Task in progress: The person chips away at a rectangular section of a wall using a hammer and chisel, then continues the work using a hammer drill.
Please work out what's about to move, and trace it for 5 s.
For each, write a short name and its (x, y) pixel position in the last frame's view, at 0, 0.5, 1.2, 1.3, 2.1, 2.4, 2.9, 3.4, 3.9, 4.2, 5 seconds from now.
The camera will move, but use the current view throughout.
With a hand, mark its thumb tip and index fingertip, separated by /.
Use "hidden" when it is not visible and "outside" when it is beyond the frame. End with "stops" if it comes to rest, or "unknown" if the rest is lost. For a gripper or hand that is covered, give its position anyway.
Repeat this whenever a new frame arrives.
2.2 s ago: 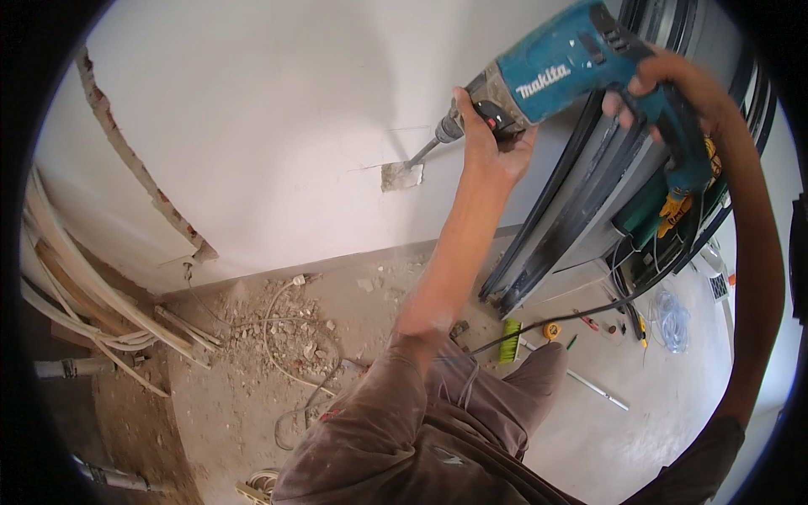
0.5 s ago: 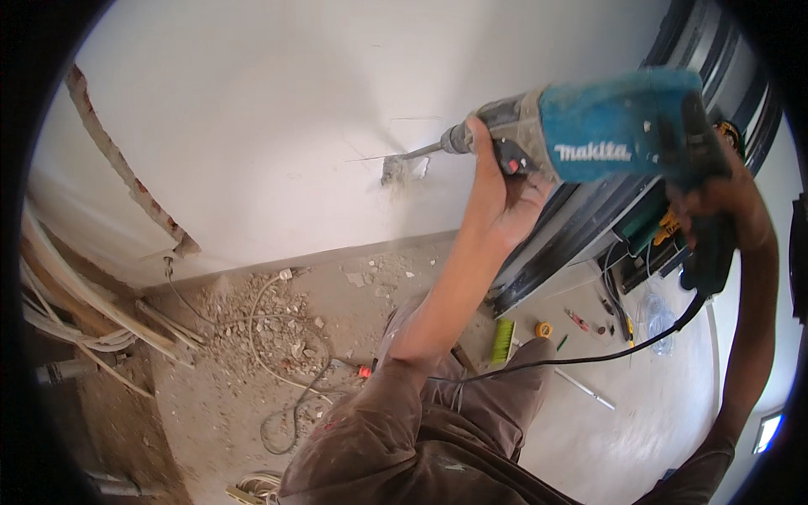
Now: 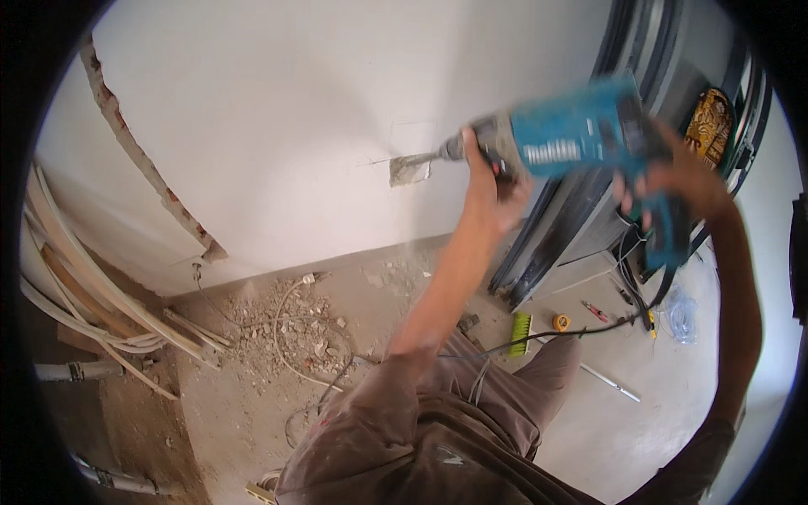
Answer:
teal Makita hammer drill: (566, 136) (579, 262) (582, 209) (587, 185) (569, 300) (534, 316) (521, 320) (535, 316) (559, 286) (559, 285) (543, 291)
left hand: (465, 130)/(513, 130) (509, 206)/(546, 215) (499, 171)/(536, 175) (496, 154)/(534, 158) (532, 248)/(541, 250) (507, 264)/(509, 270) (493, 264)/(501, 266) (493, 258)/(505, 259) (511, 241)/(522, 246) (516, 240)/(521, 248) (507, 249)/(512, 252)
right hand: (642, 188)/(621, 126) (617, 352)/(634, 294) (642, 300)/(645, 243) (657, 262)/(652, 206) (596, 375)/(602, 336) (551, 380)/(556, 351) (524, 383)/(538, 355) (540, 378)/(545, 356) (589, 338)/(578, 322) (584, 333)/(571, 320) (571, 343)/(559, 327)

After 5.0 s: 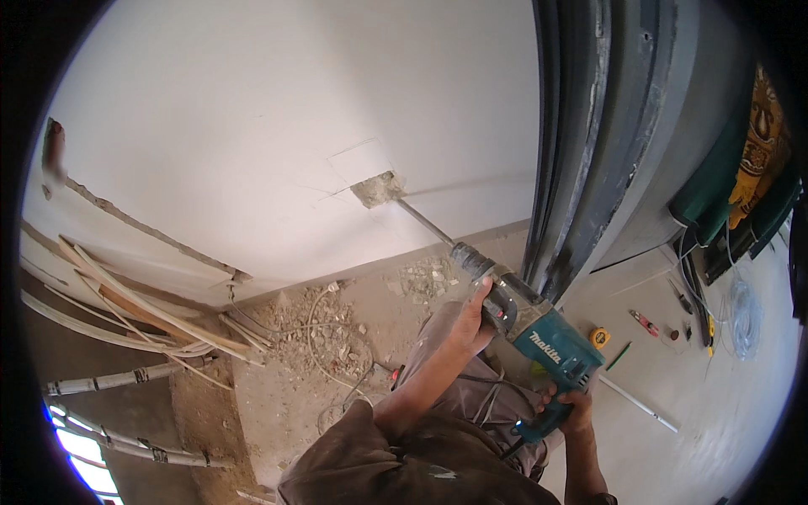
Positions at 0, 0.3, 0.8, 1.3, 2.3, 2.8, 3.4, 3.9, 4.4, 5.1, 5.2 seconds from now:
teal Makita hammer drill: (537, 331) (547, 318) (544, 314) (534, 340) (504, 260) (457, 93) (439, 73) (493, 278) (357, 189) (235, 114) (226, 121)
left hand: (488, 279)/(502, 279) (492, 272)/(507, 272) (505, 276)/(505, 274) (484, 295)/(494, 292) (401, 214)/(470, 193) (376, 130)/(424, 107) (373, 126)/(427, 101) (390, 222)/(480, 201) (312, 191)/(363, 153) (273, 169)/(309, 119) (271, 168)/(307, 118)
right hand: (564, 396)/(558, 370) (579, 381)/(571, 359) (577, 363)/(564, 353) (559, 401)/(544, 377) (581, 411)/(621, 291) (582, 71)/(556, 26) (501, 51)/(504, 0) outside/(669, 265) (363, 316)/(357, 26) (133, 170)/(171, 82) (113, 179)/(158, 98)

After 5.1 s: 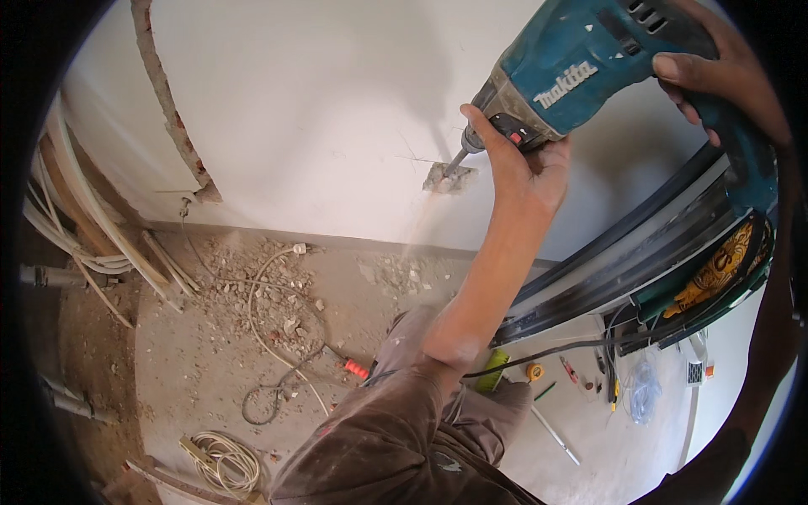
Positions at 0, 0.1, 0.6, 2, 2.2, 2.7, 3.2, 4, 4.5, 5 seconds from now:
teal Makita hammer drill: (574, 69) (563, 61) (646, 253) (582, 324) (633, 271) (588, 336) (484, 364) (476, 361) (607, 307) (641, 211)
left hand: (463, 106)/(510, 94) (462, 103)/(510, 91) (537, 198)/(590, 197) (539, 251)/(562, 261) (562, 201)/(589, 214) (543, 260)/(571, 271) (468, 302)/(492, 309) (468, 291)/(495, 302) (524, 216)/(568, 228) (527, 160)/(575, 163)
right hand: (657, 65)/(629, 23) (655, 34)/(626, 19) (706, 349)/(737, 247) (583, 422)/(616, 374) (663, 354)/(688, 292) (593, 421)/(629, 367) (469, 446)/(510, 416) (452, 452)/(485, 416) (626, 399)/(675, 323) (694, 314)/(700, 230)

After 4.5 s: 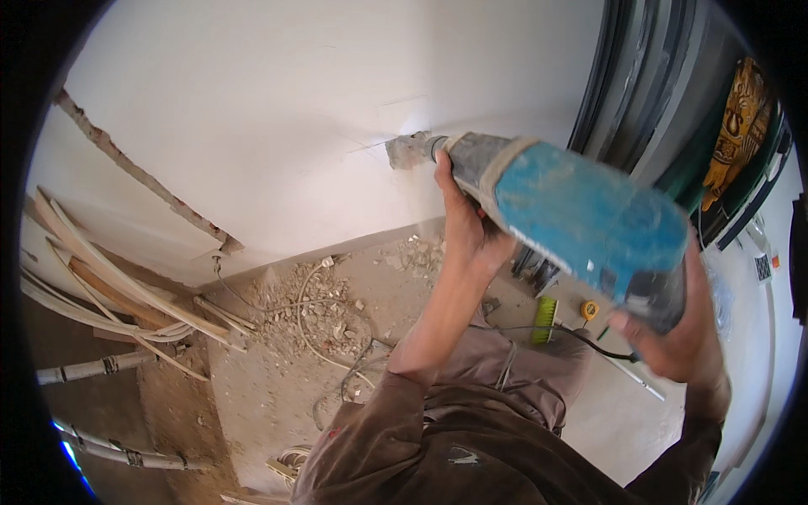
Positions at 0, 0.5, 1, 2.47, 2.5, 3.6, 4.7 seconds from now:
teal Makita hammer drill: (555, 208) (542, 86) (478, 324) (362, 332) (362, 331) (429, 331) (407, 326)
left hand: (434, 154)/(499, 146) (421, 104)/(478, 81) (433, 266)/(469, 267) (346, 267)/(398, 270) (346, 266)/(398, 270) (390, 271)/(433, 280) (373, 268)/(424, 272)
right hand: (615, 316)/(652, 196) (642, 166)/(613, 63) (489, 410)/(526, 366) (360, 432)/(352, 383) (359, 432)/(352, 382) (441, 426)/(474, 371) (413, 422)/(441, 371)

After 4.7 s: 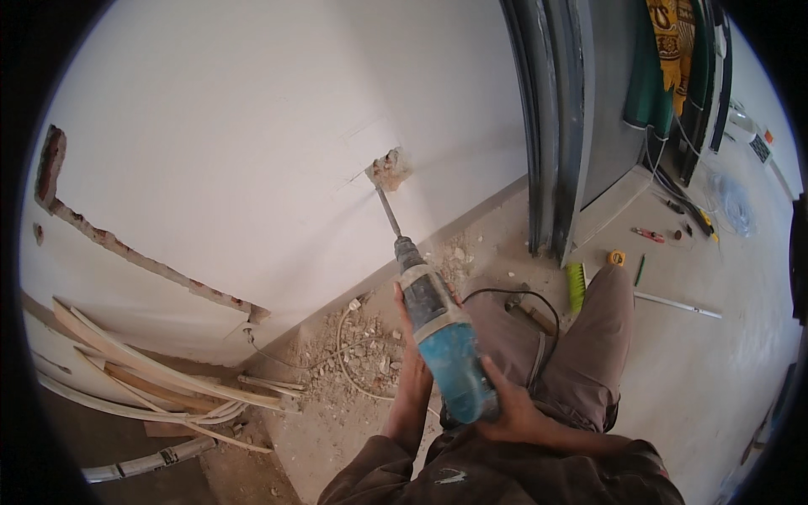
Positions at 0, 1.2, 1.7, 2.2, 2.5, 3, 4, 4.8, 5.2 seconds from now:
teal Makita hammer drill: (439, 328) (448, 339) (441, 341) (497, 306) (531, 300) (557, 229) (525, 103) (367, 26) (362, 31)
left hand: (391, 286)/(439, 274) (398, 295)/(446, 282) (396, 300)/(444, 279) (443, 264)/(471, 264) (483, 250)/(496, 251) (491, 199)/(508, 203) (411, 133)/(455, 111) (341, 107)/(372, 82) (340, 111)/(369, 84)
right hand: (474, 421)/(484, 360) (484, 423)/(486, 370) (481, 427)/(469, 376) (529, 383)/(545, 329) (560, 375)/(558, 341) (610, 287)/(601, 258) (633, 133)/(603, 64) outside outside

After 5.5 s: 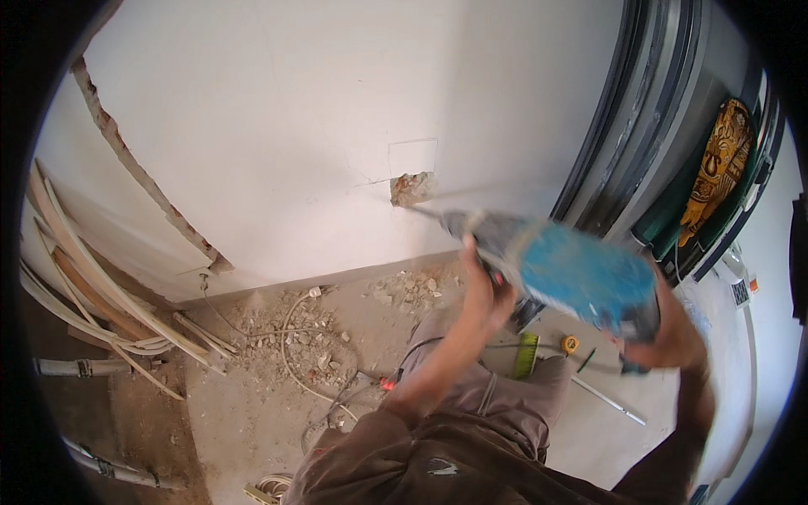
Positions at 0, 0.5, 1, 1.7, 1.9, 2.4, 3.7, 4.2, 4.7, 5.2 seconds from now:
teal Makita hammer drill: (555, 265) (524, 338) (461, 350) (550, 316) (533, 333) (496, 339) (539, 351) (501, 353) (473, 353) (475, 348)
left hand: (470, 233)/(507, 225) (489, 281)/(507, 283) (430, 294)/(469, 301) (523, 268)/(504, 273) (506, 281)/(500, 282) (472, 289)/(486, 291) (507, 302)/(494, 298) (474, 293)/(489, 294) (444, 283)/(475, 290) (448, 273)/(476, 281)
right hand: (626, 340)/(631, 251) (538, 421)/(563, 377) (460, 444)/(495, 401) (566, 368)/(557, 359) (548, 390)/(546, 370) (498, 419)/(518, 388) (554, 404)/(546, 387) (497, 438)/(528, 402) (463, 437)/(507, 400) (467, 432)/(509, 390)

